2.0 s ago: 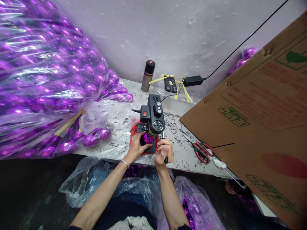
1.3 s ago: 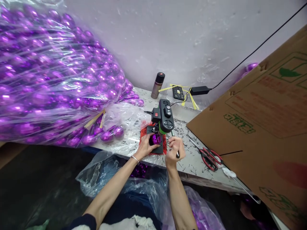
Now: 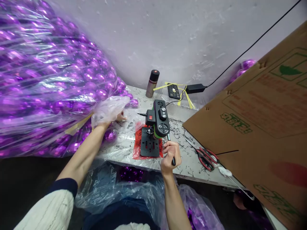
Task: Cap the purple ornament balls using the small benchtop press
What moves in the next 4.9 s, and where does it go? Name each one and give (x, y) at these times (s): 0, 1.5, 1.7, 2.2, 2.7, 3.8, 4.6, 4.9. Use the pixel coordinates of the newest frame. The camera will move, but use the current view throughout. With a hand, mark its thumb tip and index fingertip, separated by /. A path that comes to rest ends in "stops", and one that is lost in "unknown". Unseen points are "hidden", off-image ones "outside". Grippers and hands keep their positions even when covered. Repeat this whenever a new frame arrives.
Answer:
large clear bag of purple balls: (50, 86) outside outside outside (63, 92) stops
black press lever handle: (173, 159) (177, 150) stops
purple ornament ball: hidden hidden hidden hidden hidden (141, 162) (145, 140) (149, 140)
left hand: (131, 112)/(126, 113) (83, 90)/(90, 79) (75, 82)/(82, 72) (89, 108)/(84, 92) (130, 121)/(131, 115) (136, 164)/(139, 152) (147, 143)/(143, 135) (150, 143)/(146, 135)
right hand: (172, 148)/(163, 155) (105, 108)/(115, 102) (108, 112)/(115, 107) (107, 131)/(108, 122) (110, 157)/(104, 149) unknown

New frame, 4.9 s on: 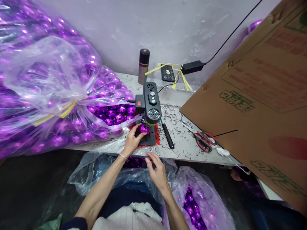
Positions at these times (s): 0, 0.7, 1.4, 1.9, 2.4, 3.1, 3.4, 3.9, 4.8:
black press lever handle: (168, 137) (168, 137) (168, 137) (163, 148) (162, 148) (168, 146) (167, 146) (167, 145) (170, 143)
purple ornament ball: (144, 129) (145, 127) (147, 131) (147, 131) (147, 131) (139, 169) hidden hidden hidden
left hand: (145, 132)/(141, 125) (146, 130)/(143, 122) (148, 136)/(144, 126) (149, 136)/(145, 127) (148, 136)/(145, 126) (138, 173)/(140, 160) (138, 167)/(139, 160) (135, 111)/(133, 107) (139, 134)/(138, 127)
right hand: (147, 159)/(144, 153) (154, 155)/(151, 150) (159, 145)/(171, 133) (162, 142)/(156, 146) (162, 143)/(155, 146) (165, 134)/(157, 143) (165, 134)/(157, 143) (165, 134)/(157, 142) (166, 128)/(159, 140)

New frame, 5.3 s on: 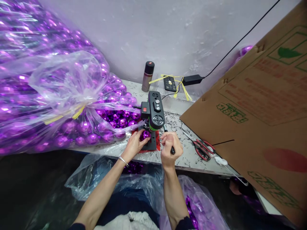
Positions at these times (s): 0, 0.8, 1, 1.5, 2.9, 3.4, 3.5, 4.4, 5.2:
black press lever handle: (172, 149) (171, 149) (171, 148) (172, 149) (164, 154) (172, 150) stops
purple ornament ball: (146, 135) (142, 134) (142, 134) (148, 135) (149, 136) (148, 137) (145, 143) hidden hidden
purple ornament ball: hidden hidden hidden hidden hidden hidden hidden (128, 125) (147, 138)
left hand: (148, 138)/(145, 131) (142, 132)/(141, 130) (143, 134)/(141, 129) (149, 139)/(146, 130) (149, 141)/(147, 130) (149, 143)/(147, 133) (148, 152)/(144, 137) (131, 126)/(127, 118) (148, 143)/(146, 132)
right hand: (168, 136)/(160, 145) (167, 136)/(160, 145) (167, 136)/(160, 145) (167, 137)/(159, 144) (163, 147)/(156, 149) (169, 138)/(160, 146) (170, 136)/(161, 145) (170, 133)/(162, 145) (169, 134)/(161, 145)

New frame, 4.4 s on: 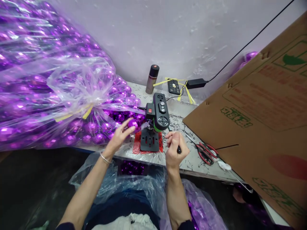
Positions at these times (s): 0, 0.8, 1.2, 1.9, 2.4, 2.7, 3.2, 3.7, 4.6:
black press lever handle: (178, 148) (177, 149) (177, 150) (169, 155) (168, 154) (164, 154) (173, 152) (172, 152) (177, 149)
purple ornament ball: (132, 125) (151, 139) (152, 137) (151, 136) (151, 137) (150, 137) (142, 156) hidden hidden
purple ornament ball: hidden hidden hidden hidden hidden hidden hidden (136, 122) (149, 139)
left hand: (136, 126)/(132, 118) (152, 144)/(149, 133) (153, 141)/(150, 131) (152, 142)/(150, 132) (152, 142)/(150, 131) (152, 140)/(150, 131) (143, 154)/(140, 140) (138, 125)/(135, 117) (151, 143)/(148, 132)
right hand: (175, 134)/(167, 145) (174, 135)/(166, 146) (174, 136)/(165, 146) (167, 146)/(160, 149) (167, 147)/(159, 149) (165, 147)/(158, 150) (172, 139)/(163, 147) (170, 141)/(162, 148) (175, 134)/(167, 145)

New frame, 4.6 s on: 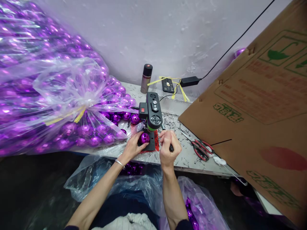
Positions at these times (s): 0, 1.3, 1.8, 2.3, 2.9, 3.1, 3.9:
black press lever handle: (171, 147) (168, 140) stops
purple ornament ball: (145, 139) (181, 188) hidden hidden hidden hidden hidden
purple ornament ball: hidden (123, 134) (121, 132) (127, 130) (137, 135) (140, 134) (147, 136)
left hand: (147, 142)/(144, 132) (141, 147)/(143, 143) (122, 135)/(125, 129) (124, 126)/(127, 121) (142, 137)/(138, 129) (143, 138)/(140, 130) (150, 141)/(146, 131)
right hand: (168, 133)/(161, 144) (174, 183)/(181, 178) unknown

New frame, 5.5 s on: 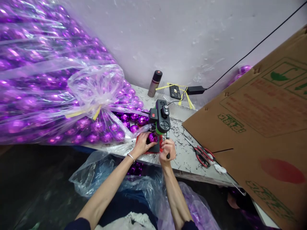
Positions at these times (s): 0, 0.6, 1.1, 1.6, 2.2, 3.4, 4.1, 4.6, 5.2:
black press lever handle: (168, 154) (174, 151) (179, 149) (180, 147) (178, 149) (172, 153) (170, 154) (172, 154) (173, 153)
purple ornament ball: (152, 138) (142, 161) hidden hidden hidden hidden hidden hidden hidden
purple ornament ball: hidden hidden (136, 127) (147, 143) (151, 138) (154, 137) (153, 138) (153, 139) (131, 177)
left hand: (155, 142)/(152, 133) (133, 130)/(136, 126) (139, 131)/(137, 121) (149, 148)/(146, 135) (151, 143)/(151, 133) (154, 144)/(151, 133) (154, 144)/(151, 133) (154, 144)/(152, 133) (127, 125)/(128, 122)
right hand: (167, 147)/(161, 150) (173, 141)/(164, 147) (176, 135)/(168, 145) (177, 134)/(169, 144) (174, 137)/(167, 144) (170, 144)/(163, 148) (169, 147)/(161, 149) (172, 143)/(164, 148) (171, 142)/(164, 148)

